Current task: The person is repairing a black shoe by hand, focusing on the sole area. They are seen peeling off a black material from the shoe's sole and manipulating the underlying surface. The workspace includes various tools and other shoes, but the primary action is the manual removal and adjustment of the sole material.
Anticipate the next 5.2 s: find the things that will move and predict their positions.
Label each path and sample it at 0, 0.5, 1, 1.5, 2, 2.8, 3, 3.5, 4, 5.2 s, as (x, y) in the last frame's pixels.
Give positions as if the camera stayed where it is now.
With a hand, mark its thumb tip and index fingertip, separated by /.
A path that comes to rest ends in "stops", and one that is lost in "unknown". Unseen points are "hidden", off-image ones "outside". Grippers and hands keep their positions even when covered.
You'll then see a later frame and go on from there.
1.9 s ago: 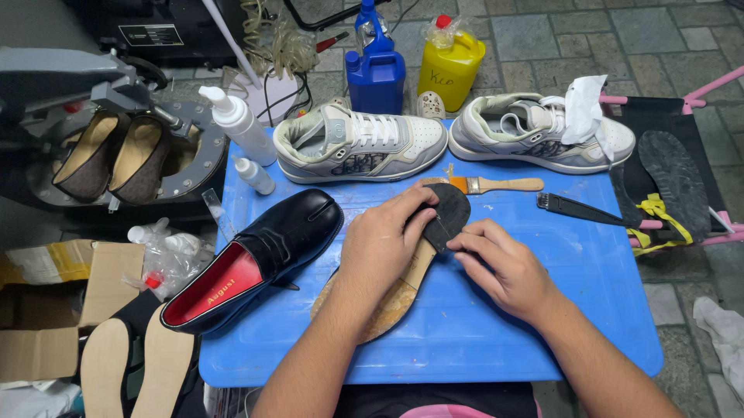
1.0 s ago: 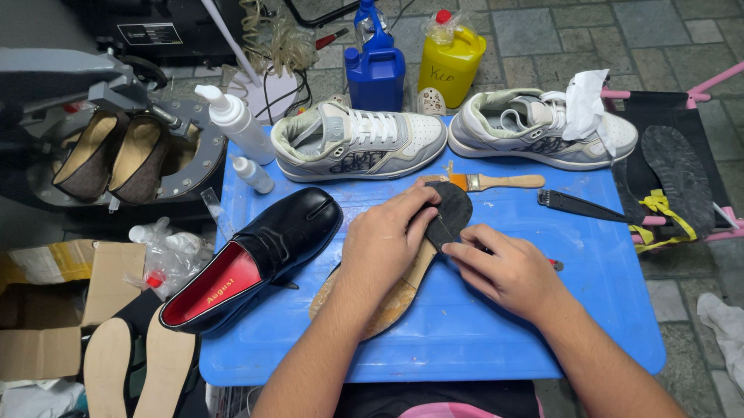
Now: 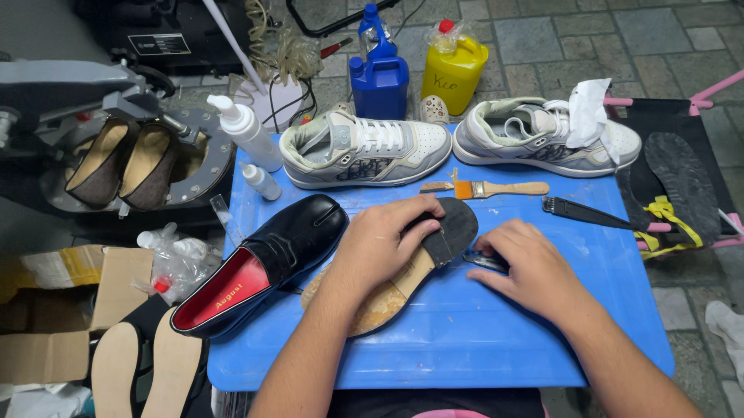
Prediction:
black loafer with worn tan sole: (398, 273) (397, 256) (387, 252) (382, 254) (386, 248) (381, 245) (383, 248) (382, 251) (379, 252) (388, 252)
grey and red utility knife: (502, 266) hidden hidden hidden hidden hidden hidden hidden hidden (532, 266)
left hand: (438, 225)/(438, 210) (428, 261)/(432, 245) (445, 281)/(435, 276) (457, 276)/(445, 247) (434, 260)/(432, 245) (434, 260)/(438, 237) (429, 254)/(430, 229) (436, 272)/(430, 260) (452, 279)/(437, 264) (433, 249)/(435, 228)
right hand: (473, 279)/(481, 248) (447, 280)/(442, 197) (443, 274)/(441, 198) (444, 269)/(443, 200) (441, 278)/(440, 194) (440, 272)/(440, 190) (440, 277)/(439, 194) (439, 278)/(437, 194) (442, 269)/(434, 199) (436, 252)/(438, 235)

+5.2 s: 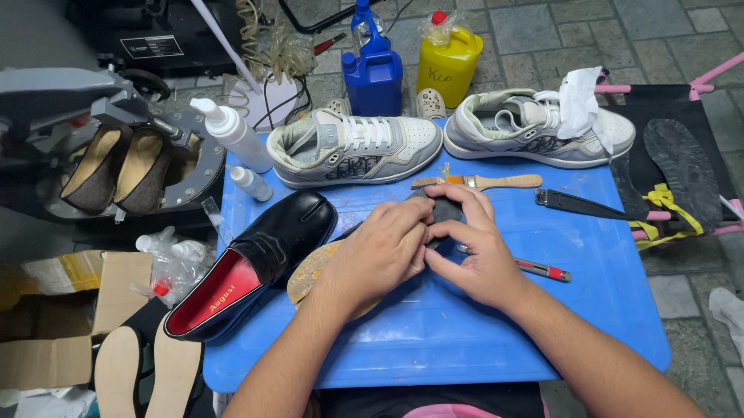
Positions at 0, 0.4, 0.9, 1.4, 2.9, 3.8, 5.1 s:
left hand: (423, 253)/(424, 232) (419, 251)/(419, 235) (410, 247)/(408, 234) (428, 257)/(418, 241) (407, 252)/(400, 241) (414, 255)/(407, 240) (426, 247)/(431, 227)
right hand: (427, 256)/(428, 239) (425, 250)/(425, 238) (428, 248)/(429, 242) (428, 249)/(428, 243) (432, 253)/(431, 240) (421, 248)/(424, 237) (437, 244)/(440, 237)

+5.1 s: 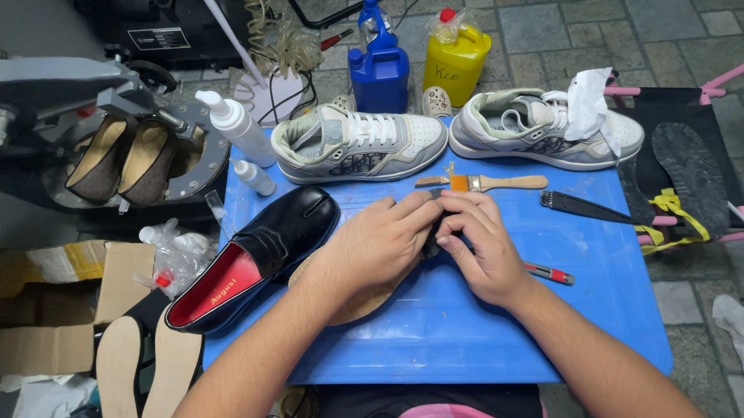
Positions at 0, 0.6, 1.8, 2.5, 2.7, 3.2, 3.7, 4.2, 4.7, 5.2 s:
left hand: (429, 244)/(434, 224) (427, 253)/(426, 245) (413, 246)/(418, 230) (422, 262)/(429, 236) (414, 234)/(415, 211) (431, 259)/(433, 236) (441, 251)/(438, 235) (432, 255)/(431, 238) (434, 257)/(429, 242) (418, 247)/(423, 225)
right hand: (440, 240)/(443, 233) (468, 229)/(454, 213) (454, 245)/(447, 230) (445, 255)/(448, 249) (447, 253)/(448, 246) (454, 247)/(453, 244) (454, 244)/(452, 239) (450, 254)/(446, 244) (440, 256)/(437, 245) (450, 242)/(454, 242)

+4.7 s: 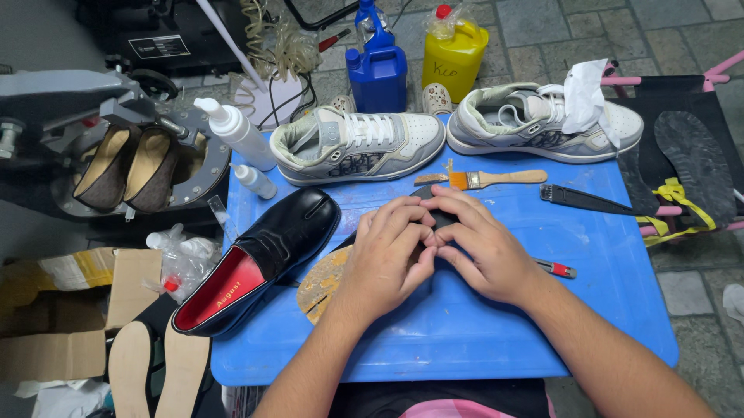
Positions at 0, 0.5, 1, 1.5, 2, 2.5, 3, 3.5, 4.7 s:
black loafer with worn tan sole: (374, 258) (378, 256) (395, 269) (398, 272) (424, 289) (412, 286) (420, 289) stops
grey and red utility knife: (527, 261) (527, 261) (515, 263) (507, 264) (503, 262) (524, 223) (526, 223) (523, 228) (525, 235)
left hand: (432, 255)/(427, 240) (415, 245)/(420, 224) (423, 249)/(417, 215) (410, 243)/(409, 188) (422, 231)/(409, 179) (403, 222)/(419, 195) (409, 224)/(418, 194) (408, 225)/(417, 193) (411, 228)/(409, 193)
right hand: (439, 254)/(435, 243) (448, 240)/(452, 239) (459, 234)/(464, 221) (485, 274)/(478, 253) (477, 269)/(473, 245) (465, 244)/(453, 219) (462, 248)/(448, 220) (468, 248)/(448, 219) (462, 249)/(450, 223)

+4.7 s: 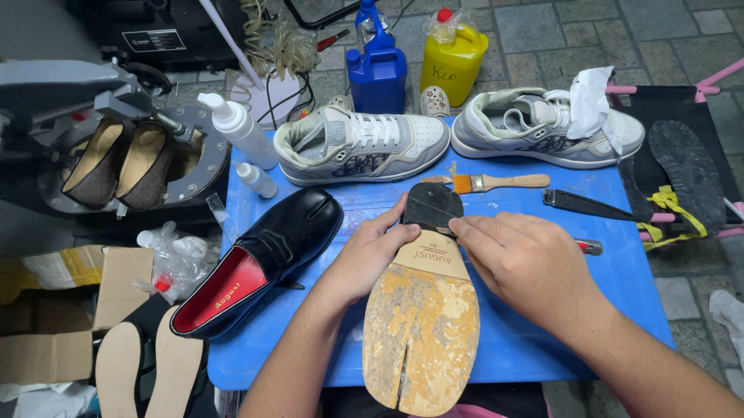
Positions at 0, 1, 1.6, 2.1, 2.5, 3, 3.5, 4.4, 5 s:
black loafer with worn tan sole: (424, 295) (421, 299) (402, 306) (398, 250) (393, 246) (390, 256) stops
grey and red utility knife: (532, 238) (520, 237) (525, 233) (532, 245) (544, 236) (526, 233) (510, 221) (510, 226) (511, 229)
left hand: (416, 229)/(412, 194) (421, 240)/(415, 196) (428, 308)/(454, 225) (427, 263)/(455, 216) (423, 251)/(456, 214) (424, 252)/(459, 220) (425, 255)/(449, 224) stops
right hand: (468, 251)/(457, 226) (457, 247)/(450, 226) (500, 232)/(501, 212) (499, 247)/(488, 231) (489, 249)/(480, 229) (475, 255)/(462, 241) (453, 255)/(444, 242) stops

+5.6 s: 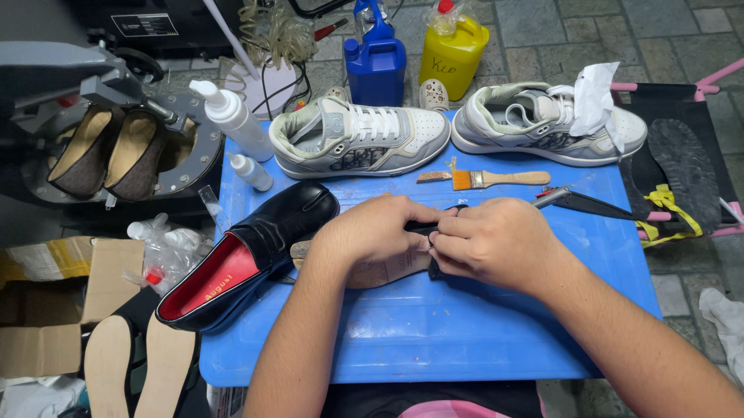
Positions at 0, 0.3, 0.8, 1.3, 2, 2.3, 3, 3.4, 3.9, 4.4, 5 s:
grey and red utility knife: (509, 214) (517, 224) (516, 224) (517, 219) (511, 215) (532, 248) (547, 245) stops
left hand: (423, 251)/(453, 221) (424, 251)/(456, 214) (425, 252)/(455, 218) (425, 251)/(449, 222) (425, 251)/(456, 214) (424, 249)/(421, 223) (431, 274)/(427, 257) (441, 262)/(437, 253) (438, 254)/(431, 249) (438, 253)/(430, 243) (432, 249)/(427, 235)
right hand: (438, 254)/(449, 246) (449, 253)/(444, 237) (452, 251)/(442, 237) (445, 257)/(447, 245) (447, 257)/(451, 246) (496, 243)/(500, 232) (548, 320)/(522, 286) (557, 302)/(542, 270) (554, 286)/(543, 261) outside (456, 247)/(443, 214)

